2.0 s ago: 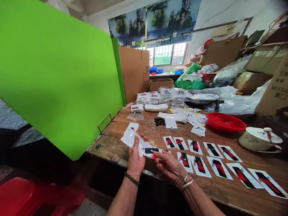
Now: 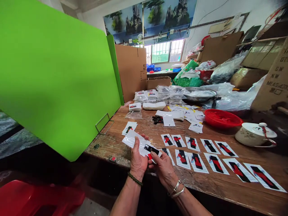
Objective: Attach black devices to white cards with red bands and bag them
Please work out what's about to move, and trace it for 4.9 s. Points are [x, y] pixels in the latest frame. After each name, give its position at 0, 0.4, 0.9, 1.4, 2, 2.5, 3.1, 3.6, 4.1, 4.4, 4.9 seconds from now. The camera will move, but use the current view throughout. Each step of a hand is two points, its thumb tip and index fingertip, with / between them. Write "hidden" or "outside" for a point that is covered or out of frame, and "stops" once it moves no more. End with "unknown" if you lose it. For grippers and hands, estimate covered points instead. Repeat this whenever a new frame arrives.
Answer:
white card with black device and red band: [151, 151] [150, 153] [152, 152] [151, 151] [150, 147] [145, 148] [148, 151] [145, 154] [143, 150] [131, 131] [132, 125]
small clear bag with white backing: [134, 141] [134, 142] [135, 141] [135, 142] [139, 143] [139, 146] [149, 151] [146, 154] [143, 150] [131, 130] [132, 125]
small clear bag with white backing: [169, 121] [169, 121] [169, 121] [169, 121] [169, 121] [169, 121] [169, 121] [169, 121] [169, 121] [169, 121] [168, 115]
left hand: [137, 136]/[140, 135] [140, 137]/[140, 135] [141, 138]/[140, 135] [140, 138]/[141, 135] [145, 140]/[146, 137] [141, 141]/[147, 139] [143, 147]/[143, 144] [146, 153]/[144, 152] [144, 137]/[142, 141] [132, 120]/[129, 124] [134, 117]/[131, 116]
right hand: [150, 151]/[151, 150] [148, 153]/[148, 154] [150, 151]/[151, 154] [148, 151]/[150, 153] [148, 148]/[151, 150] [147, 149]/[150, 152] [154, 148]/[163, 148] [151, 144]/[152, 147] [146, 141]/[152, 143] [165, 124]/[162, 123] [171, 119]/[172, 117]

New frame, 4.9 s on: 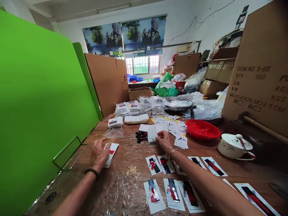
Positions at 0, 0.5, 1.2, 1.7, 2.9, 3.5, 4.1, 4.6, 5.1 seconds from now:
small clear bag with white backing: [153, 133] [121, 193] [106, 214] [103, 212] [121, 210] outside [116, 207] [143, 167] [143, 165]
left hand: [113, 142]/[109, 141] [128, 200]/[126, 195] outside outside outside outside [128, 196]/[126, 196] [152, 161]/[152, 163] [151, 160]/[152, 163]
right hand: [157, 138]/[157, 135] [132, 213]/[127, 210] outside outside outside outside [145, 200]/[138, 190] [158, 157]/[155, 157] [158, 156]/[156, 157]

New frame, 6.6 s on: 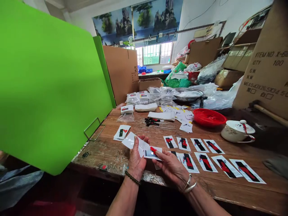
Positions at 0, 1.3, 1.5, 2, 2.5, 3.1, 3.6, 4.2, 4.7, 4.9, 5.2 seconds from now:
small clear bag with white backing: [135, 143] [137, 148] [139, 148] [137, 150] [123, 134] stops
white card with black device and red band: [153, 152] [138, 149] [138, 148] [136, 151] [123, 135] [121, 132] stops
left hand: [137, 137]/[140, 137] [143, 142]/[146, 142] [142, 143]/[145, 140] [135, 149]/[133, 148] [123, 136]/[120, 136] [118, 132]/[115, 131] [126, 136]/[125, 136] [131, 141]/[129, 143] [131, 142]/[130, 143] [131, 142]/[130, 143] [131, 137]/[126, 135]
right hand: [155, 151]/[155, 151] [144, 149]/[150, 153] [144, 149]/[146, 149] [143, 149]/[145, 152] [150, 132]/[148, 132] [162, 118]/[161, 119] [158, 118]/[158, 115] unknown

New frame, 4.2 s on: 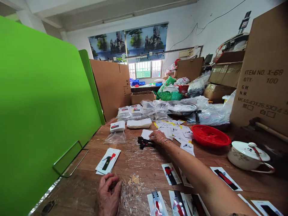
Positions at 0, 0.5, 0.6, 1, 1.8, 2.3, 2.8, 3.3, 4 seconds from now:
small clear bag with white backing: hidden hidden hidden [137, 140] outside outside outside outside outside
left hand: [121, 180]/[119, 180] [121, 180]/[119, 181] [121, 180]/[119, 180] [120, 175]/[114, 169] outside outside outside outside outside

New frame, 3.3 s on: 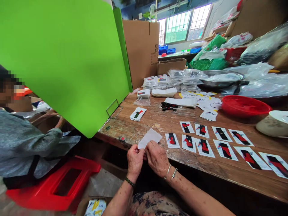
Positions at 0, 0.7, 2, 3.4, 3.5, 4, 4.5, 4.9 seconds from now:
small clear bag with white backing: [149, 139] [144, 140] [160, 142] [160, 140] [160, 140] [160, 140] [160, 140] [148, 134]
white card with black device and red band: [172, 140] [172, 140] [172, 140] [172, 140] [172, 140] [172, 140] [170, 137] [171, 133]
left hand: [144, 150]/[142, 152] [148, 146]/[148, 144] [167, 137]/[168, 139] [169, 137]/[168, 136] [169, 137]/[168, 136] [169, 137]/[168, 136] [170, 137]/[168, 136] [152, 129]/[154, 129]
right hand: [148, 148]/[147, 152] [150, 140]/[146, 142] [173, 134]/[167, 132] [177, 134]/[175, 132] [177, 134]/[174, 132] [177, 132]/[175, 132] [169, 136]/[169, 133] [167, 131]/[170, 131]

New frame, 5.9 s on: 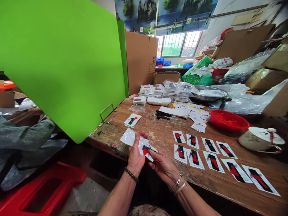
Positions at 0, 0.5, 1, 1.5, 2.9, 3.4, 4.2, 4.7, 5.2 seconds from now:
small clear bag with white backing: [133, 140] [133, 139] [133, 139] [133, 137] [140, 140] [145, 143] [140, 141] [131, 115] [133, 119]
white card with black device and red band: [148, 151] [145, 148] [144, 146] [144, 143] [144, 141] [146, 143] [139, 141] [131, 114] [133, 118]
left hand: [138, 133]/[140, 133] [139, 133]/[140, 133] [137, 133]/[140, 133] [137, 133]/[141, 133] [143, 136]/[149, 135] [143, 137]/[146, 135] [138, 137]/[137, 136] [130, 113]/[127, 113] [129, 116]/[128, 116]
right hand: [149, 151]/[149, 151] [146, 146]/[149, 150] [144, 146]/[147, 149] [146, 144]/[151, 146] [147, 144]/[146, 143] [152, 145]/[152, 145] [145, 135]/[147, 138] [164, 115]/[161, 113] [168, 111]/[168, 113]

